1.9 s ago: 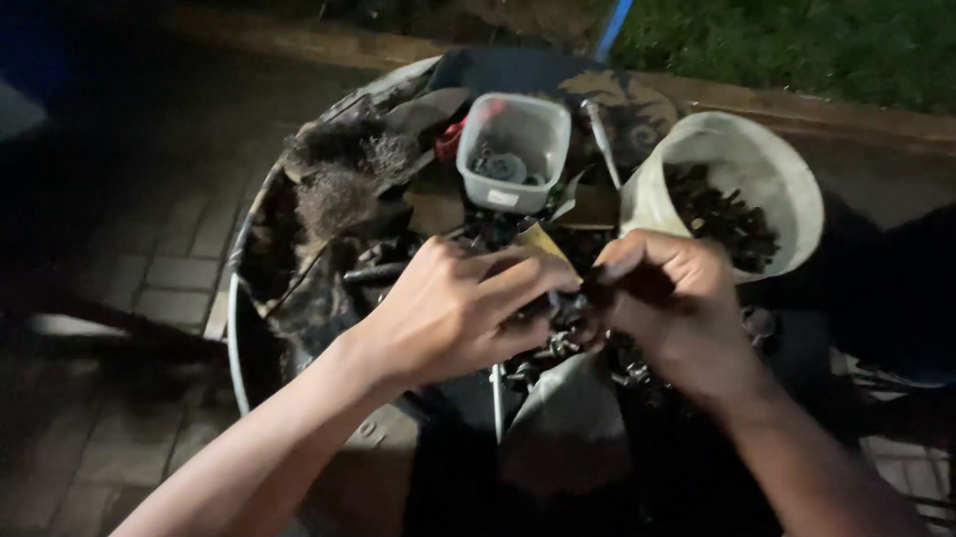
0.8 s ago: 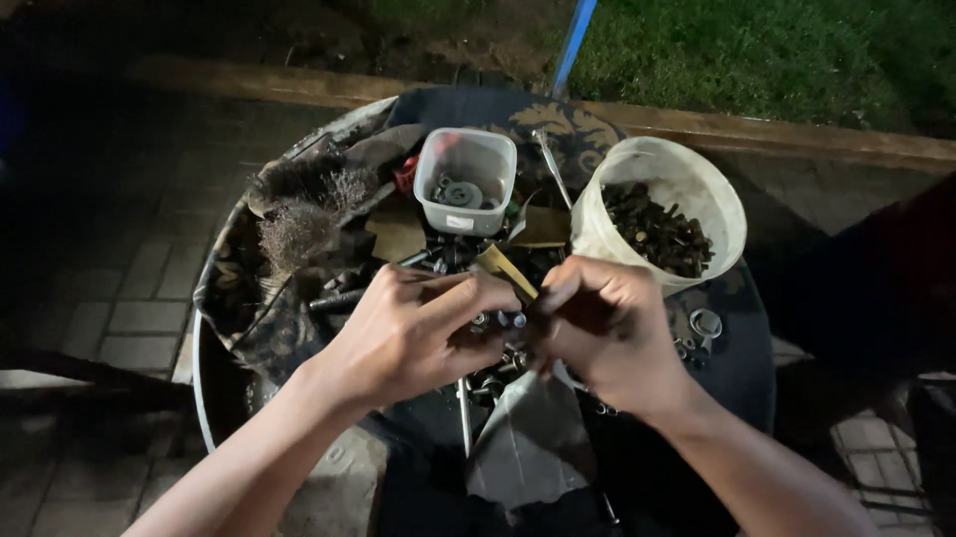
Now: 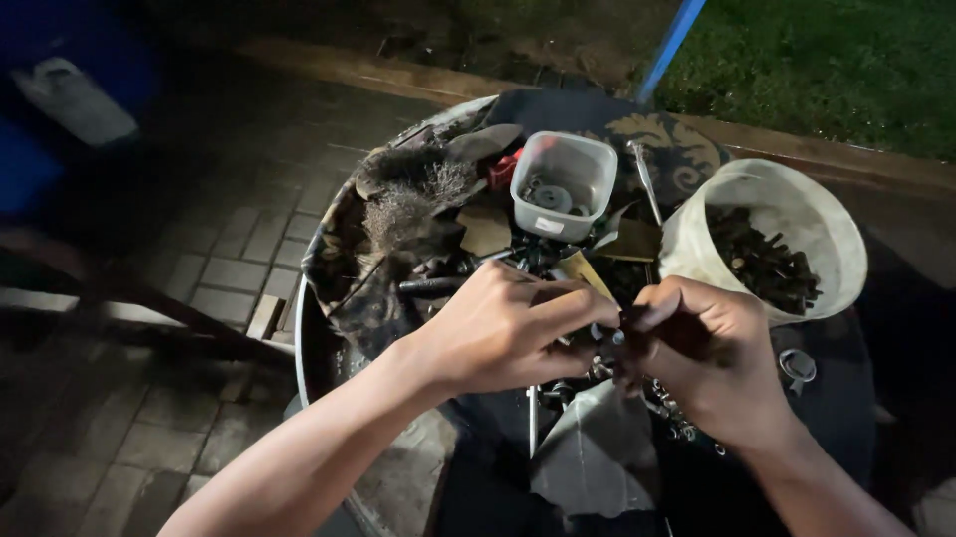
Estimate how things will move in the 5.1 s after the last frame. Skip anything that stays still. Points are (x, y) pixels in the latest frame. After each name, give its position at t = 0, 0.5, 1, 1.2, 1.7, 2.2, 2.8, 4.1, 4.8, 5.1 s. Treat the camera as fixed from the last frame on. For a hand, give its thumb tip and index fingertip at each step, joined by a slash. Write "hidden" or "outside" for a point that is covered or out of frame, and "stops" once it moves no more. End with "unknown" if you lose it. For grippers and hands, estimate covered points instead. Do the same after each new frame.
small dark piece of sandpaper: (632, 319) (631, 316) (624, 313) (626, 315) (626, 321) (626, 325) (656, 268) (659, 324) (643, 331) (640, 329)
metal bolt: (611, 336) (606, 329) (601, 325) (602, 323) (605, 326) (608, 333) (617, 354) (613, 343) (631, 356) (614, 341)
left hand: (593, 349)/(613, 309) (587, 339)/(605, 308) (584, 336)/(608, 318) (585, 340)/(610, 321) (594, 344)/(611, 319) (594, 342)/(621, 328) (613, 366)/(618, 333) (601, 349)/(626, 318) (616, 365)/(651, 337) (615, 362)/(629, 323)
right hand: (617, 337)/(644, 358) (622, 328)/(634, 340) (617, 331)/(630, 326) (622, 321)/(630, 325) (620, 335)/(631, 333) (605, 344)/(624, 341) (654, 269)/(665, 273) (696, 344)/(661, 333) (635, 338)/(649, 324) (643, 345)/(656, 329)

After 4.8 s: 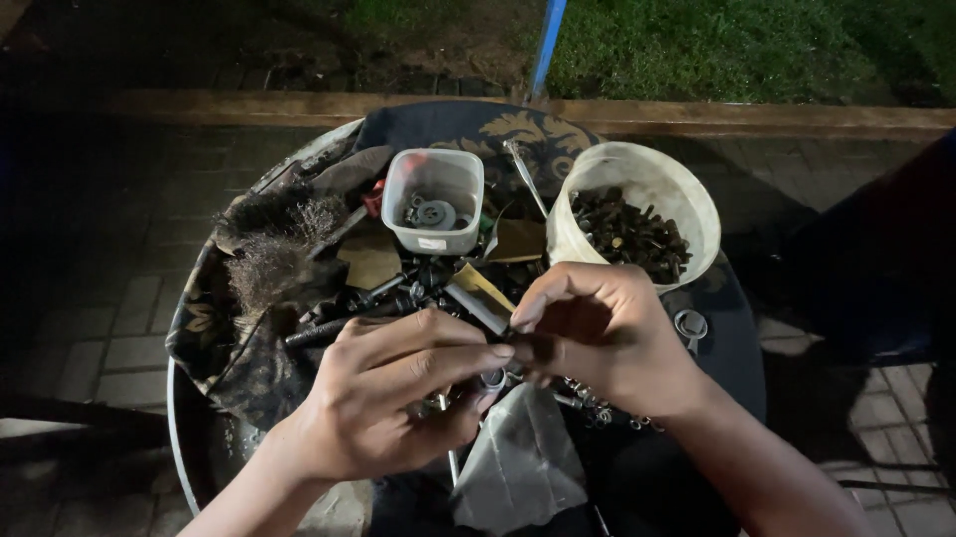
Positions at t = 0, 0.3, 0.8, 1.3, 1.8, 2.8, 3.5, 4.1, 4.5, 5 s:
small dark piece of sandpaper: (517, 339) (507, 341) (512, 357) (532, 338) (521, 361) (533, 357) (550, 268) (614, 242) (701, 207) (745, 174)
metal bolt: (491, 376) (472, 364) (487, 354) (481, 351) (497, 366) (510, 381) hidden hidden hidden hidden
left hand: (480, 387)/(507, 351) (476, 386)/(484, 342) (476, 364)/(482, 353) (483, 364)/(478, 338) (484, 379)/(493, 360) (505, 405)/(506, 386) (464, 365)/(497, 330) (547, 321)/(537, 304) (654, 221)/(670, 215) (652, 241)/(629, 228)
right hand: (509, 349)/(521, 330) (513, 355)/(522, 337) (530, 356)/(511, 349) (531, 341)/(533, 328) (511, 377)/(539, 364) (542, 343)/(548, 346) (547, 273)/(546, 266) (623, 240)/(618, 238) (693, 247)/(727, 223) (753, 186)/(730, 172)

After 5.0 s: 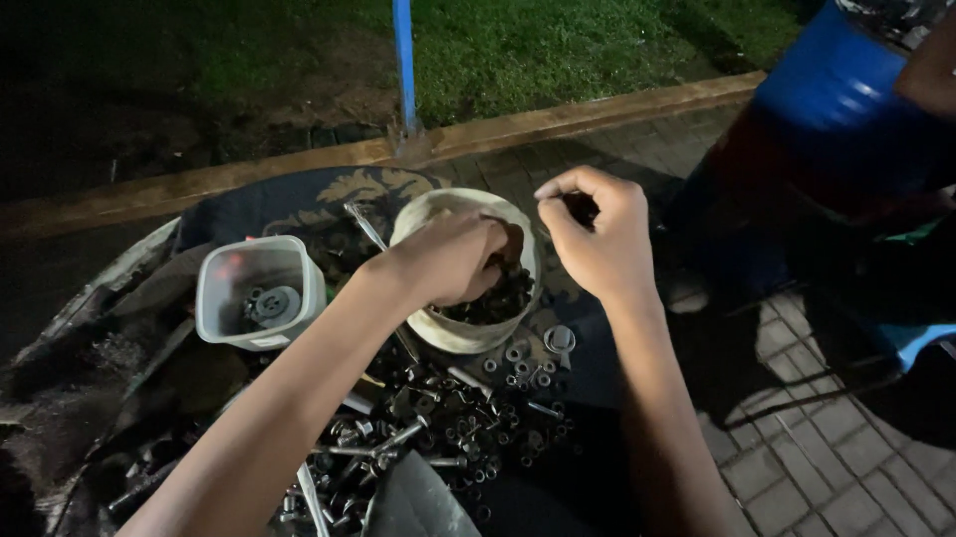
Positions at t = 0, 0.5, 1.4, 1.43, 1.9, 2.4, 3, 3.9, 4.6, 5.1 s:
small dark piece of sandpaper: (547, 200) (451, 283) (334, 487) (340, 484) (347, 473) (360, 476) (337, 449) (336, 429) (332, 435) (339, 421)
metal bolt: hidden (414, 434) (314, 490) (314, 490) (308, 498) (301, 512) (304, 506) (293, 472) (290, 469) (290, 452)
left hand: (500, 272)/(480, 263) (413, 454)/(411, 413) (294, 512)/(321, 471) (293, 511)/(323, 470) (297, 516)/(312, 482) (293, 530)/(296, 501) (306, 521)/(300, 491) (273, 491)/(288, 450) (278, 477)/(286, 452) (279, 465)/(287, 444)
right hand: (557, 209)/(534, 201) (468, 274)/(435, 273) (346, 515)/(322, 436) (341, 514)/(343, 456) (338, 502)/(347, 477) (356, 514)/(333, 470) (366, 431)/(336, 435) (335, 451)/(350, 440) (338, 457)/(316, 401) (345, 419)/(353, 415)

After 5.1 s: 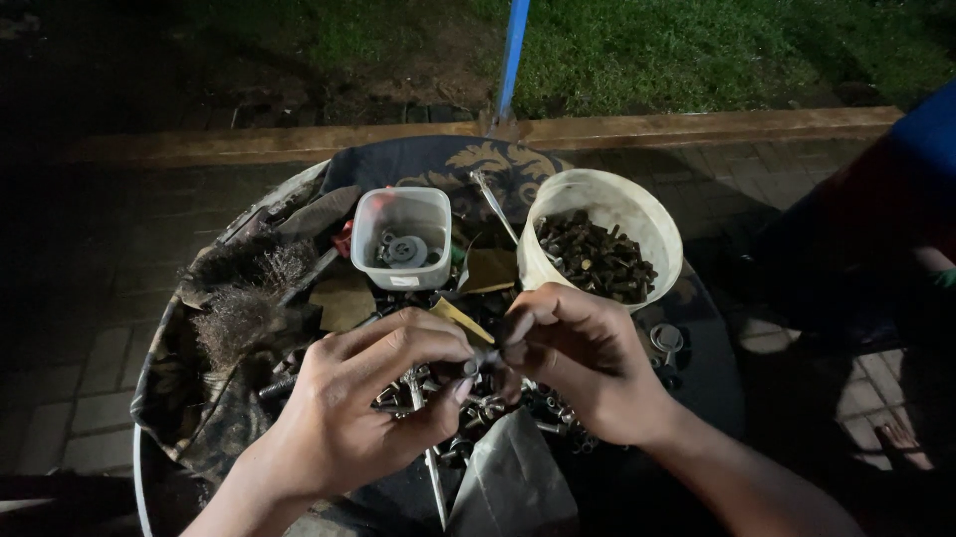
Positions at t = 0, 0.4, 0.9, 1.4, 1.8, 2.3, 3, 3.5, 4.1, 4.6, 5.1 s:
small dark piece of sandpaper: (500, 354) (497, 363) (498, 366) (503, 350) (504, 358) (516, 361) (517, 345) (515, 353) (522, 359) (527, 362) (528, 353)
metal bolt: (469, 367) (466, 366) (477, 363) (475, 359) (490, 372) (499, 374) (499, 371) (500, 369) (507, 371) (510, 382) (512, 383)
left hand: (458, 377)/(469, 359) (457, 374)/(464, 357) (458, 375)/(484, 347) (463, 371)/(482, 347) (462, 377)/(494, 357) (477, 382)/(502, 360) (468, 377)/(502, 356) (467, 375)/(503, 354) (474, 380)/(509, 359) (487, 390)/(513, 370) (487, 391)/(513, 372)
right hand: (507, 352)/(513, 351) (503, 379)/(501, 359) (498, 388)/(498, 364) (506, 356)/(512, 363) (499, 378)/(498, 361) (500, 368)/(517, 355) (499, 353)/(516, 340) (496, 369)/(515, 358) (499, 378)/(523, 365) (508, 374)/(531, 369) (510, 365)/(540, 362)

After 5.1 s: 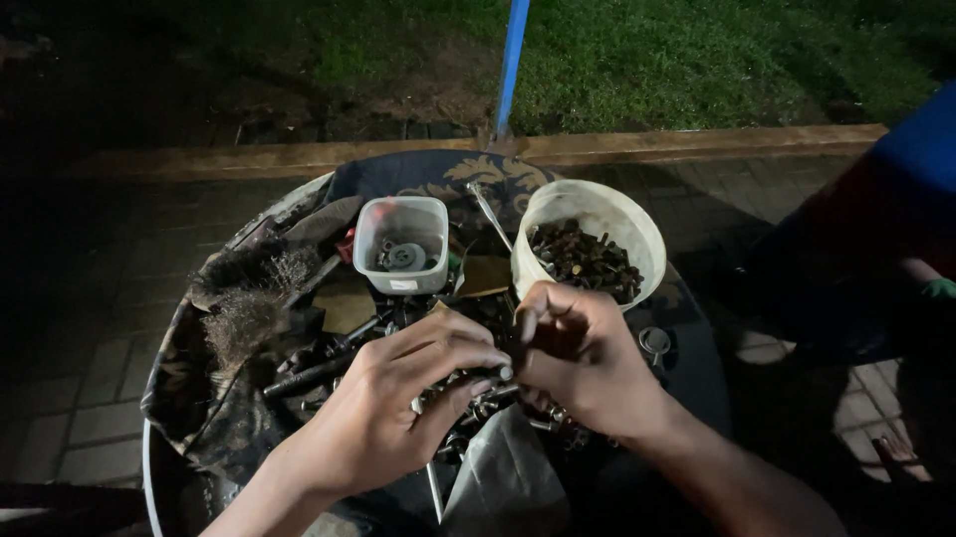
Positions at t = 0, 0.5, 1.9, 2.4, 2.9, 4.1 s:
small dark piece of sandpaper: (520, 346) (518, 345) (506, 347) stops
right hand: (504, 358)/(531, 354) (511, 360)/(527, 363) (500, 365)/(500, 346) (498, 364)/(503, 348) (486, 379)/(500, 361) (481, 368)/(508, 355)

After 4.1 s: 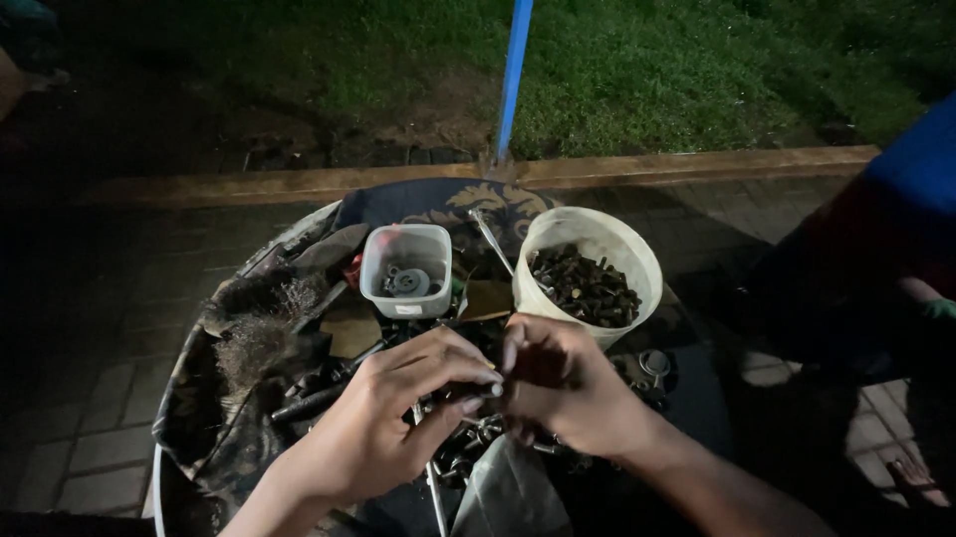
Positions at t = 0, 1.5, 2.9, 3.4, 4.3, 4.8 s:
right hand: (483, 391)/(509, 378) (496, 386)/(520, 382) (485, 405)/(523, 387) (495, 390)/(525, 380) (493, 382)/(495, 362) (505, 385)/(503, 371)

